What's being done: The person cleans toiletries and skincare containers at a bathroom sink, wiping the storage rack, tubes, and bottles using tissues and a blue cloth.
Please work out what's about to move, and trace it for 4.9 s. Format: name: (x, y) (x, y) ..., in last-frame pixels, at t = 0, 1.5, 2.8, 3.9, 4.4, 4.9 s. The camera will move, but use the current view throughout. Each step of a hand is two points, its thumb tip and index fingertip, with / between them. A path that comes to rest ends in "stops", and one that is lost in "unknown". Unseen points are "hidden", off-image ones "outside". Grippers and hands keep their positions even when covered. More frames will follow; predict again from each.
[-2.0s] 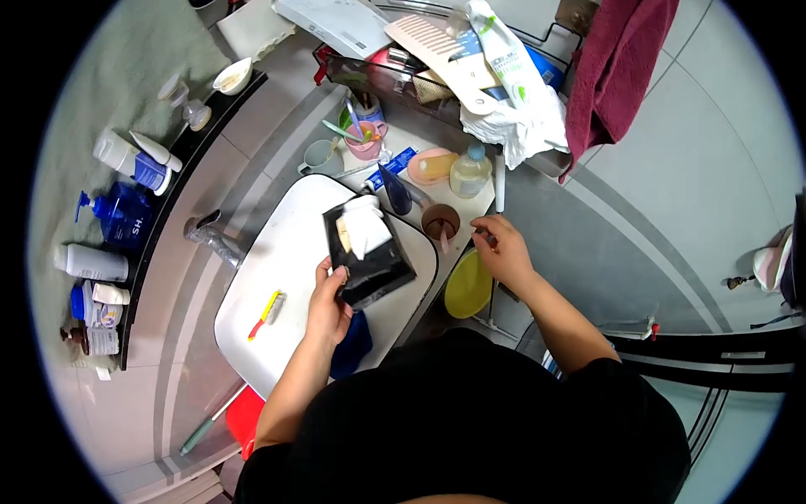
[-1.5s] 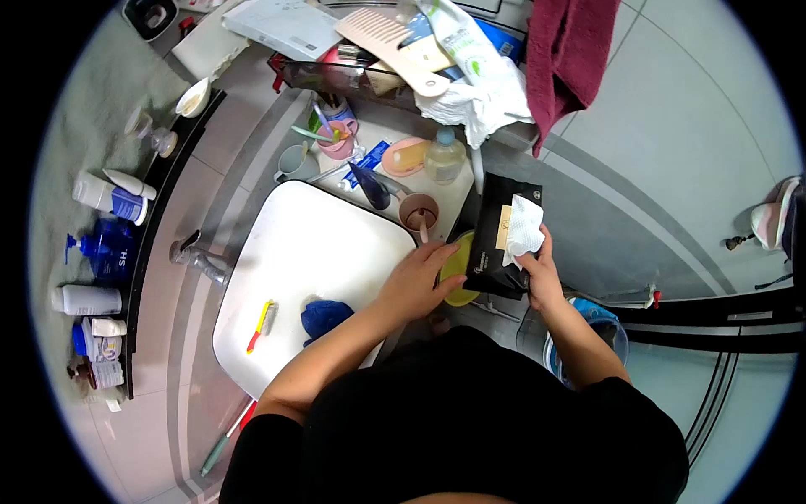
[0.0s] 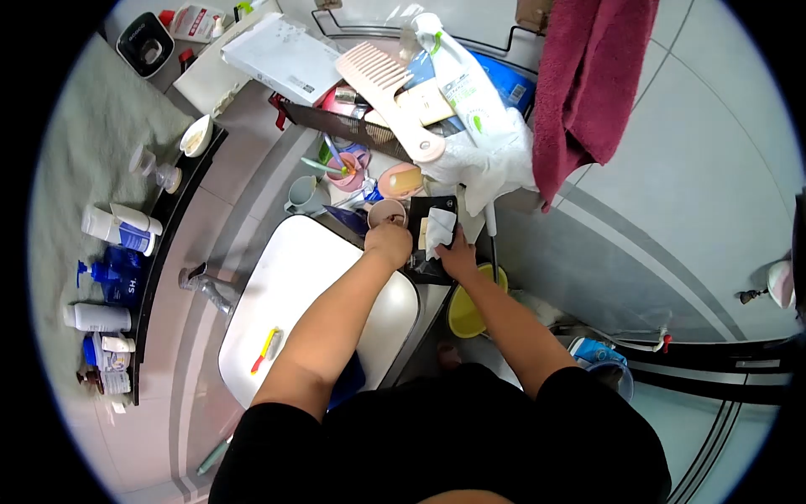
pale wide-tooth comb: (389, 97) (367, 99) (697, 251) (563, 264) (458, 269) (337, 289)
left hand: (402, 239)/(396, 240) (395, 147)/(392, 143) (767, 275)/(782, 218) (528, 319)/(523, 301) (394, 339)/(393, 328) (307, 340)/(313, 336)
right hand: (434, 246)/(458, 222) (454, 52)/(460, 50) (704, 330)/(726, 285) (602, 261)/(593, 231) (462, 281)/(468, 273) (343, 300)/(330, 267)

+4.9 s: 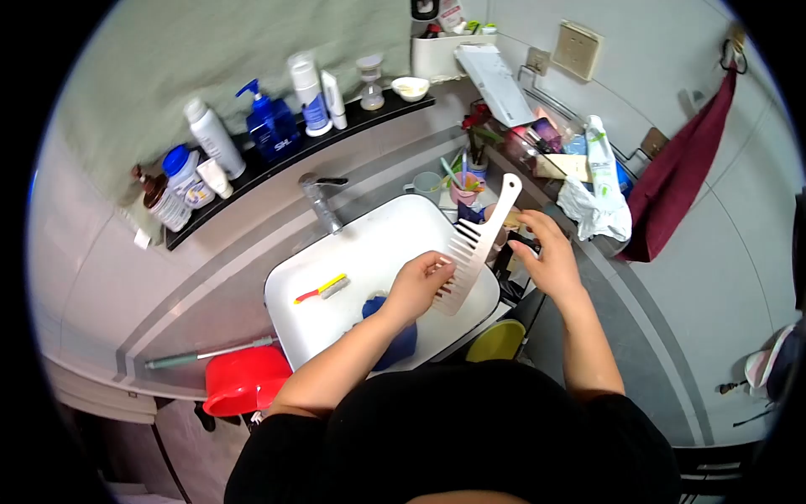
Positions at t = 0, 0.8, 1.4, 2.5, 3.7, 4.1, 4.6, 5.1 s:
pale wide-tooth comb: (476, 249) (443, 275) (449, 288) (449, 288) (449, 288) (449, 288) (449, 288) hidden
white and green wipes pack: (603, 170) (602, 162) (592, 133) (627, 287) hidden hidden hidden hidden
crumpled white tissue: (582, 208) (581, 200) (613, 208) (500, 247) stops
flat white box: (496, 84) (496, 84) (496, 84) (496, 84) (517, 69) (507, 38) (452, 215) (435, 252)
cream tube with pale blue packet: (562, 166) (562, 166) (562, 166) (562, 166) (561, 171) (572, 172) (562, 168) (578, 138)
left hand: (452, 268)/(454, 269) (444, 290)/(423, 278) (600, 138)/(593, 138) (541, 241)/(551, 221) (517, 88)/(517, 74) (497, 62)/(500, 49) (437, 239)/(438, 227) (422, 273)/(425, 262)
right hand: (516, 243)/(522, 219) (597, 186)/(622, 167) (604, 172)/(622, 137) (651, 289)/(647, 286) (584, 165)/(590, 152) (596, 161)/(600, 146) (578, 188)/(602, 132) (587, 162)/(611, 136)

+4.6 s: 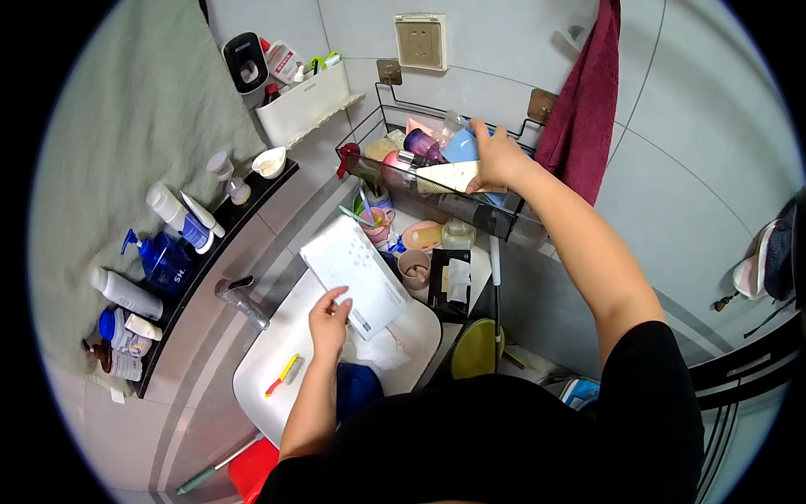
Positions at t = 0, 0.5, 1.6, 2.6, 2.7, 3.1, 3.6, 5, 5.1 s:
flat white box: (355, 275) (363, 306) (348, 306) stops
cream tube with pale blue packet: (450, 176) (454, 138) (370, 320) (389, 323) stops
bright blue packet with white lettering: (515, 154) (515, 154) (515, 154) (497, 149) (501, 148) (509, 122) (476, 224) (355, 342) (355, 342)
slim black tube: (430, 162) (430, 162) (430, 162) (430, 162) (430, 162) (445, 151) (359, 87) (310, 344) (310, 344)
pink jar with silver lid: (398, 164) (398, 164) (398, 164) hidden hidden hidden (357, 150) (322, 376) (325, 374)
purple jar: (423, 145) (423, 145) (423, 145) (432, 149) (430, 147) (422, 137) (361, 111) (364, 362) (362, 370)
left hand: (351, 303)/(348, 291) (359, 331)/(358, 320) (380, 319)/(377, 318) (419, 184)/(431, 135) (418, 182)/(428, 136) (413, 161)/(427, 127) (353, 132)/(347, 101) (319, 368)/(310, 357) (322, 367)/(316, 359)
right hand: (471, 193)/(477, 120) (468, 162)/(488, 120) (412, 207)/(417, 185) (464, 171)/(446, 138) (463, 167)/(442, 132) (510, 119)/(502, 69) (493, 238)/(502, 164) (362, 380)/(356, 356) (360, 387)/(352, 364)

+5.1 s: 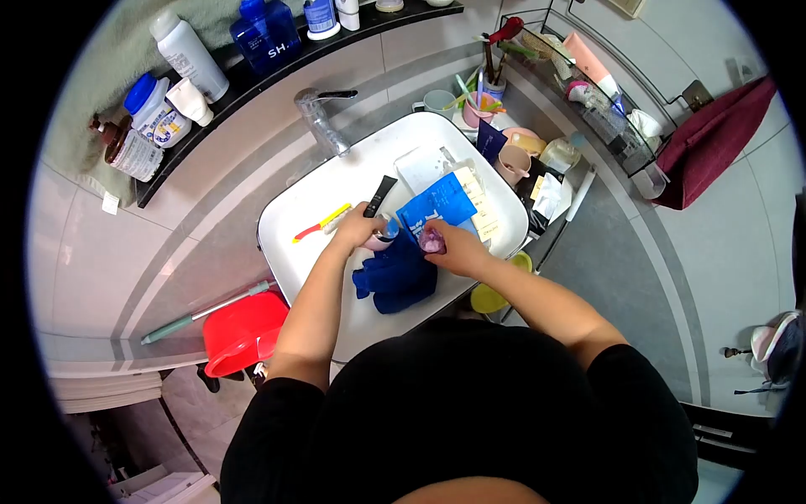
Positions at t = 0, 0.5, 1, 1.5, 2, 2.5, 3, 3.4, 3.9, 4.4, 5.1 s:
slim black tube: (378, 195) (351, 225) (357, 202) (432, 167) stops
pink jar with silver lid: (382, 233) (354, 260) stops
purple jar: (432, 241) (455, 247) (511, 205) (506, 196) (507, 203) (508, 211) stops
white and pink pump head with straw: (581, 92) (581, 92) (581, 92) (581, 92) (581, 92) (589, 95) (586, 72) (532, 27) (474, 93) (229, 284) hidden
left hand: (383, 224)/(375, 214) (357, 249)/(350, 242) (355, 223)/(348, 213) (450, 200)/(436, 170) (485, 211)/(490, 178) (608, 93)/(611, 83) (600, 79)/(610, 63) (566, 37)/(567, 3) (512, 102)/(499, 54) (233, 295)/(227, 292) (243, 288)/(236, 282)
right hand: (428, 258)/(429, 229) (452, 263)/(455, 231) (502, 216)/(515, 192) (504, 205)/(512, 182) (510, 214)/(519, 185) (677, 137)/(677, 133) (679, 128)/(675, 124) (665, 102)/(658, 96) (609, 139)/(607, 134) (367, 212)/(355, 191) (395, 218)/(389, 201)

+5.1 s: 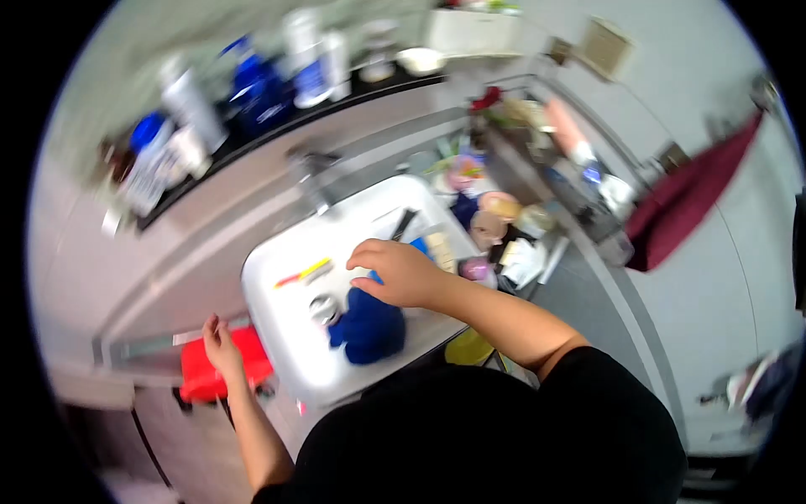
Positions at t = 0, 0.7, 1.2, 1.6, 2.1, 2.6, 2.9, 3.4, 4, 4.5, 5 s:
cream hair claw clip: hidden (536, 136) (541, 97) hidden hidden hidden hidden hidden (353, 377) stops
gold and clear jar: (517, 112) (517, 112) (517, 112) (517, 112) (522, 116) (553, 105) (563, 101) (544, 104) (495, 132) (319, 214) (264, 333)
pink tube with white cap: (568, 131) (568, 131) (568, 131) (568, 131) (568, 131) (568, 131) (563, 127) (564, 120) (570, 100) (421, 217) (351, 290)
left hand: (225, 325)/(219, 318) (548, 126)/(550, 119) (552, 98)/(558, 90) (351, 134)/(350, 121) (526, 126)/(537, 107) (557, 124)/(571, 97) (573, 119)/(574, 86) (554, 131)/(550, 77) (510, 172)/(511, 101) (339, 245)/(314, 187) (278, 351)/(249, 315)
right hand: (361, 285)/(357, 269) (598, 202)/(603, 187) (600, 204)/(604, 192) (586, 204)/(594, 188) (590, 204)/(597, 188) (625, 173)/(625, 165) (588, 151)/(590, 151) (585, 153)/(594, 138) (592, 141)/(575, 116) (430, 249)/(435, 235) (347, 326)/(341, 299)

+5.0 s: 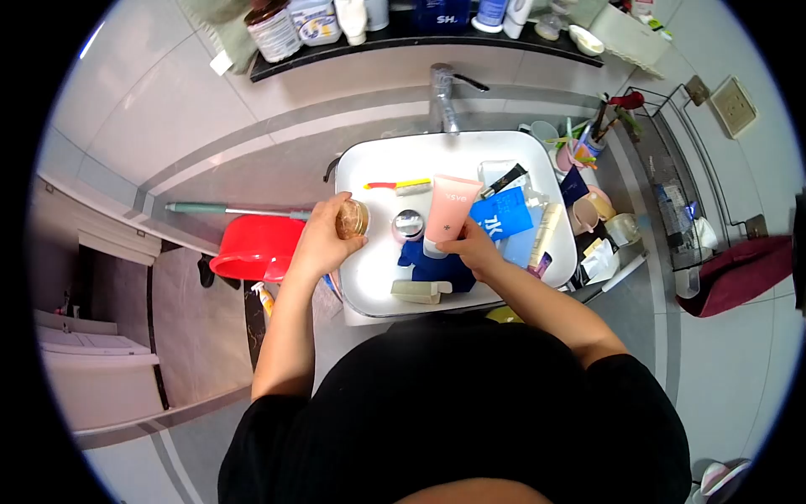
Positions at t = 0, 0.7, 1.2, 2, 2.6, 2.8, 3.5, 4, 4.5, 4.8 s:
gold and clear jar: (351, 219) (316, 224) (381, 213) (389, 208) hidden hidden hidden hidden (386, 208) (386, 208)
pink tube with white cap: (448, 214) (358, 264) (366, 267) stops
small blue and white pouch: (690, 214) (690, 214) (690, 214) (690, 214) (690, 214) (690, 214) (687, 225) (720, 201) (648, 134) (425, 90)
clear plastic cap: (685, 222) (685, 222) (685, 222) (685, 222) (685, 222) (685, 222) (707, 206) (725, 192) (643, 113) (269, 183)
left hand: (362, 240)/(346, 194) (326, 243)/(307, 198) (388, 236)/(375, 193) (403, 197)/(403, 182) (647, 106)/(654, 101) (637, 92)/(642, 94) (681, 228)/(695, 220) (727, 200)/(731, 195) (646, 127)/(650, 96) (270, 202)/(271, 163)
right hand: (437, 245)/(440, 218) (365, 276)/(368, 253) (396, 206)/(385, 192) (528, 214)/(531, 197) (725, 263)/(735, 254) (734, 274)/(752, 258) (740, 274)/(754, 263) (748, 276)/(755, 262) (671, 145)/(675, 107) (419, 107)/(400, 94)

